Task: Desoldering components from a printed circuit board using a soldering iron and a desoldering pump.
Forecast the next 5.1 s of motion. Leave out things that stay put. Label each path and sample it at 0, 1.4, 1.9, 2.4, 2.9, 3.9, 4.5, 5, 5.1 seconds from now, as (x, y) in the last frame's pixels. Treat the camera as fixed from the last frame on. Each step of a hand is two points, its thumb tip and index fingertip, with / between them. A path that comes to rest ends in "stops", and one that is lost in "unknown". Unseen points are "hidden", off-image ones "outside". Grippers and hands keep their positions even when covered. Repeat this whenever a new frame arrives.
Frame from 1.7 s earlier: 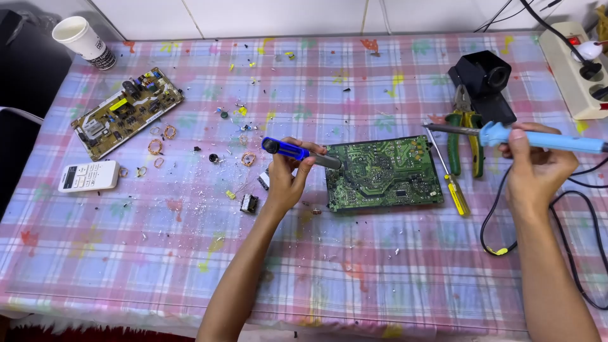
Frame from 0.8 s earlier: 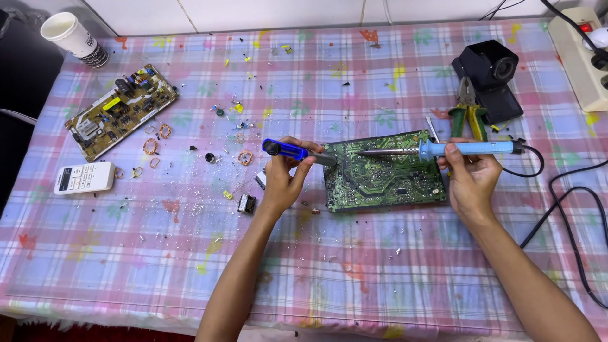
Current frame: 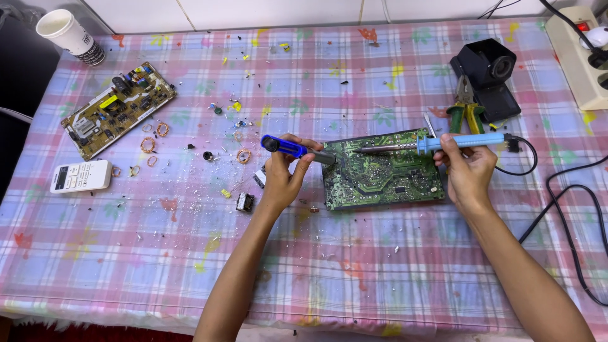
blue and grey desoldering pump: (296, 150) (252, 163) (260, 155) (296, 158) (312, 163) stops
left hand: (310, 155)/(300, 143) (229, 152)/(266, 155) (259, 149)/(237, 148) (308, 155)/(299, 149) (322, 162)/(314, 154) (325, 164)/(318, 159) stops
right hand: (445, 135)/(445, 138) (440, 130)/(443, 135) (441, 131)/(444, 133) (440, 132)/(443, 132) (442, 151)/(443, 145) (441, 150)/(442, 147) (446, 142)/(448, 144) stops

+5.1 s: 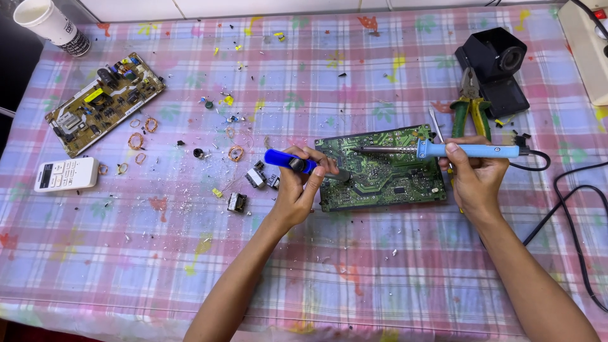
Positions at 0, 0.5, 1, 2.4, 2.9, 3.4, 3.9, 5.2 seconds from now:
light blue soldering iron: (436, 150) (428, 124) (404, 96) (404, 99) (406, 97) (399, 100) (396, 100) (424, 115)
blue and grey desoldering pump: (306, 166) (307, 166) (308, 169) (311, 171) (312, 172) stops
left hand: (319, 167)/(309, 161) (320, 167)/(312, 160) (323, 170)/(314, 164) (325, 172)/(315, 167) (326, 174)/(316, 168) (328, 175)/(318, 169) (329, 176)/(317, 171) (333, 177)/(323, 169)
right hand: (450, 144)/(453, 144) (432, 115)/(437, 115) (396, 85)/(399, 91) (390, 96)/(399, 99) (391, 89)/(408, 104) (383, 98)/(394, 102) (378, 95)/(398, 110) (421, 106)/(423, 106)

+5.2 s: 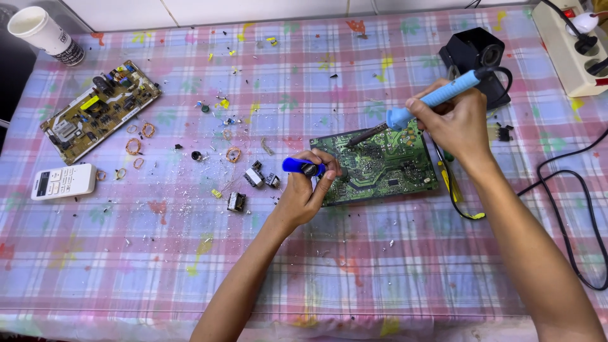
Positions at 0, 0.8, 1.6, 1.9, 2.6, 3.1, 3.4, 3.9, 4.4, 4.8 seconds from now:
light blue soldering iron: (414, 109) (430, 136) (423, 123) (414, 103) (399, 94) (400, 99) (400, 100) (395, 107) (394, 111) (390, 112)
right hand: (411, 101)/(413, 101) (440, 124)/(443, 130) (429, 110)/(432, 117) (409, 90)/(414, 98) (390, 84)/(400, 91) (388, 91)/(397, 101) (389, 88)/(399, 106) (385, 95)/(394, 110) (380, 99)/(395, 118) (378, 104)/(392, 115)

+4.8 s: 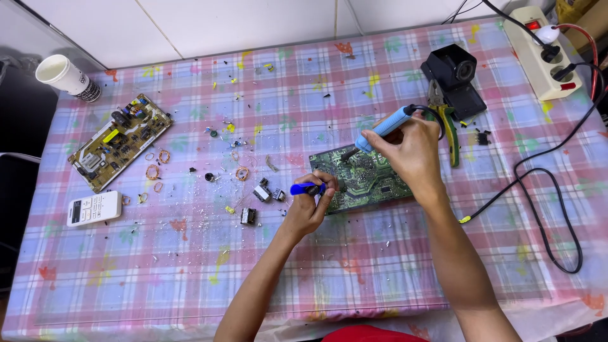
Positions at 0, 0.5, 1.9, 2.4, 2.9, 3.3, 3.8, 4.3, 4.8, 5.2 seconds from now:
light blue soldering iron: (375, 134) (372, 139) (371, 141) (370, 140) (369, 140) (368, 141) (364, 142) stops
right hand: (365, 128)/(378, 136) (362, 140)/(366, 132) (362, 147)/(366, 139) (363, 145)/(365, 138) (362, 145)/(362, 138) (361, 146)/(362, 141) (356, 146)/(357, 142) (356, 146)/(357, 141) stops

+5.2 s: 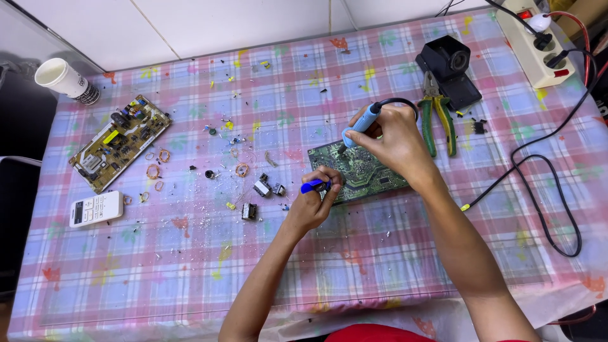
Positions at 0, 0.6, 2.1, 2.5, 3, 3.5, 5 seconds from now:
light blue soldering iron: (357, 130) (408, 140) stops
right hand: (350, 136)/(349, 128) (410, 131)/(411, 131) (412, 128)/(415, 134) (413, 129)/(415, 135) (413, 129)/(414, 134) (416, 130)/(416, 134) (408, 133)/(411, 133)

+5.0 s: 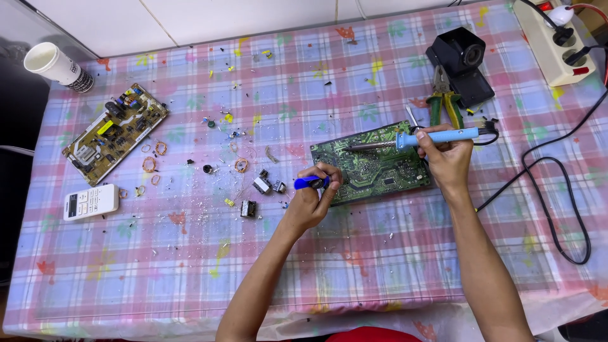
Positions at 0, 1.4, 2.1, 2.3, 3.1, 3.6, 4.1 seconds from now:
light blue soldering iron: (414, 140) (467, 132) (456, 135) (455, 133) (432, 95) (428, 97) (420, 102)
blue and grey desoldering pump: (320, 182) (344, 198) (342, 198) (342, 199) (335, 190) (334, 190) (323, 181)
left hand: (338, 181)/(328, 178) (360, 197)/(348, 199) (358, 196)/(348, 199) (359, 197)/(348, 199) (353, 191)/(342, 190) (353, 191)/(342, 190) (338, 180)/(327, 178)
right hand: (416, 131)/(419, 131) (476, 122)/(476, 129) (466, 125)/(466, 130) (463, 121)/(464, 126) (423, 95)/(425, 97) (415, 99)/(418, 97) (410, 110)/(413, 104)

